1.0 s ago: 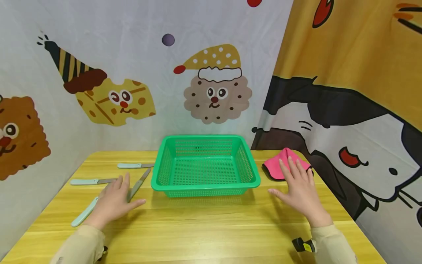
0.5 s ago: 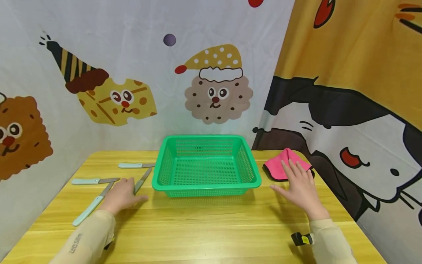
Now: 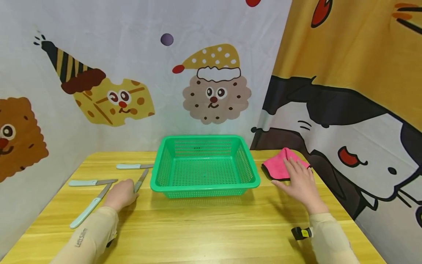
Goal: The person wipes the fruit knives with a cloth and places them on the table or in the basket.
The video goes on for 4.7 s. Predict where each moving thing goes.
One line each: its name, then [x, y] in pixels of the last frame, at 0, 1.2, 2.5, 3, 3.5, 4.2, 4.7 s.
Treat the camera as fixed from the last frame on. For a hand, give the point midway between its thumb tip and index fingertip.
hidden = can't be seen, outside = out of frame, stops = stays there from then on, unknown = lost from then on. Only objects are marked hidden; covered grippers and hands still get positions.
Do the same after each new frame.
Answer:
gray-green handled fruit knife: [140, 183] [120, 177] [131, 175] [140, 171] [150, 169] [165, 166] [179, 163]
pink cloth with black trim: [285, 164] [285, 164] [285, 163] [285, 164] [286, 167] [285, 162] [274, 149]
left hand: [135, 195] [116, 187] [132, 183] [140, 185] [150, 183] [166, 177] [181, 170]

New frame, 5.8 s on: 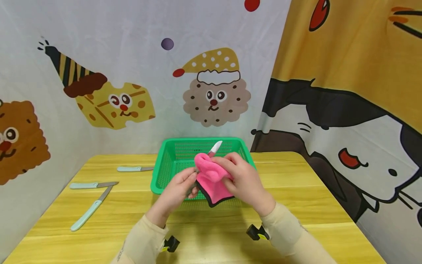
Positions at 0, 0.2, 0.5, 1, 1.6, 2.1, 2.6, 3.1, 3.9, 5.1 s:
gray-green handled fruit knife: [203, 164] [203, 165] [200, 172] [195, 169] [200, 165] [201, 169] [201, 174] [195, 171] [201, 169] [200, 177]
pink cloth with black trim: [213, 179] [212, 175] [219, 167] [230, 157] [211, 179] [212, 179] [226, 164] [234, 161] [212, 186] [234, 163]
left hand: [201, 176] [199, 179] [202, 180] [197, 175] [198, 176] [198, 183] [201, 182] [196, 180] [200, 182] [201, 185]
right hand: [218, 167] [216, 164] [222, 157] [236, 149] [217, 166] [215, 168] [230, 154] [240, 152] [212, 173] [237, 155]

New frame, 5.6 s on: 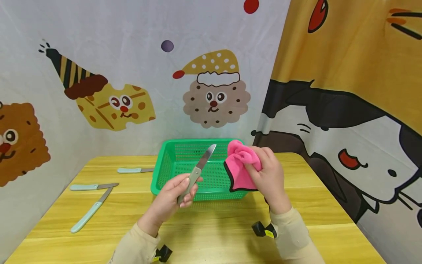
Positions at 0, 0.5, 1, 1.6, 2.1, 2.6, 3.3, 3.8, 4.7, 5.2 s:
gray-green handled fruit knife: [196, 172] [195, 166] [194, 163] [195, 162] [198, 163] [202, 168] [201, 170] [198, 168] [201, 170] [202, 171]
pink cloth with black trim: [241, 165] [240, 167] [240, 168] [238, 172] [219, 182] [212, 182] [230, 166] [232, 169] [216, 181] [230, 169]
left hand: [197, 181] [196, 175] [194, 170] [190, 167] [193, 168] [195, 174] [197, 173] [193, 172] [198, 173] [198, 174]
right hand: [246, 155] [245, 158] [244, 159] [241, 162] [223, 172] [213, 171] [234, 156] [236, 160] [217, 171] [234, 159]

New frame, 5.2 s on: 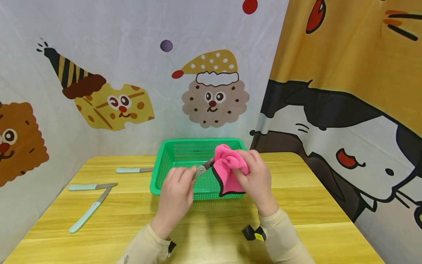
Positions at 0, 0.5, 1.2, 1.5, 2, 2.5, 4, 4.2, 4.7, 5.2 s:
gray-green handled fruit knife: [201, 170] [197, 167] [203, 166] [202, 167] [201, 170] [202, 172] [202, 141] [203, 134] [199, 137] [199, 146]
pink cloth with black trim: [229, 169] [236, 167] [211, 183] [211, 183] [215, 178] [230, 170] [267, 164] stops
left hand: [197, 174] [192, 172] [197, 174] [195, 176] [197, 173] [198, 175] [198, 147] [200, 140] [196, 142] [196, 148]
right hand: [233, 159] [240, 157] [213, 173] [212, 172] [218, 168] [234, 160] [273, 155] stops

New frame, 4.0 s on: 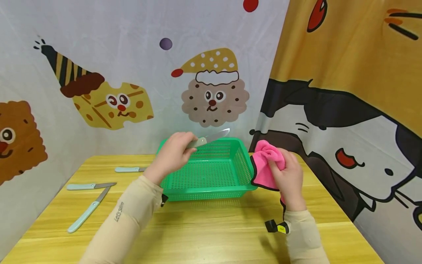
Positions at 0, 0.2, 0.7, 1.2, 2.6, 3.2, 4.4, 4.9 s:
gray-green handled fruit knife: [202, 141] [203, 134] [198, 136] [198, 145] [199, 162] [194, 169] stops
pink cloth with black trim: [267, 164] [267, 164] [265, 164] [264, 164] [263, 164] [263, 164] [263, 165] [260, 170]
left hand: [198, 147] [199, 140] [196, 142] [196, 147] [198, 165] [196, 163] [156, 143] [138, 158]
right hand: [273, 155] [272, 155] [271, 155] [269, 156] [268, 155] [268, 155] [267, 156] [264, 161]

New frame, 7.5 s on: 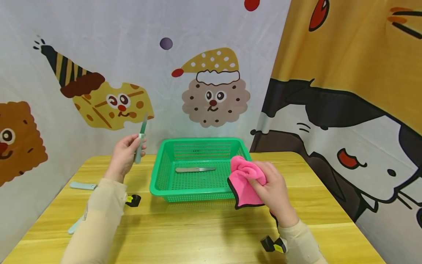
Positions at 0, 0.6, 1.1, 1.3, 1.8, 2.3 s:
pink cloth with black trim: [246, 180] [231, 178] [217, 182] [216, 183] [217, 180] [228, 166]
light blue handled fruit knife: [141, 138] [179, 153] [201, 169] [204, 176] [206, 177] [207, 173]
left hand: [143, 137] [180, 152] [204, 169] [207, 173] stops
right hand: [249, 172] [233, 170] [219, 172] [217, 173] [218, 170] [232, 155]

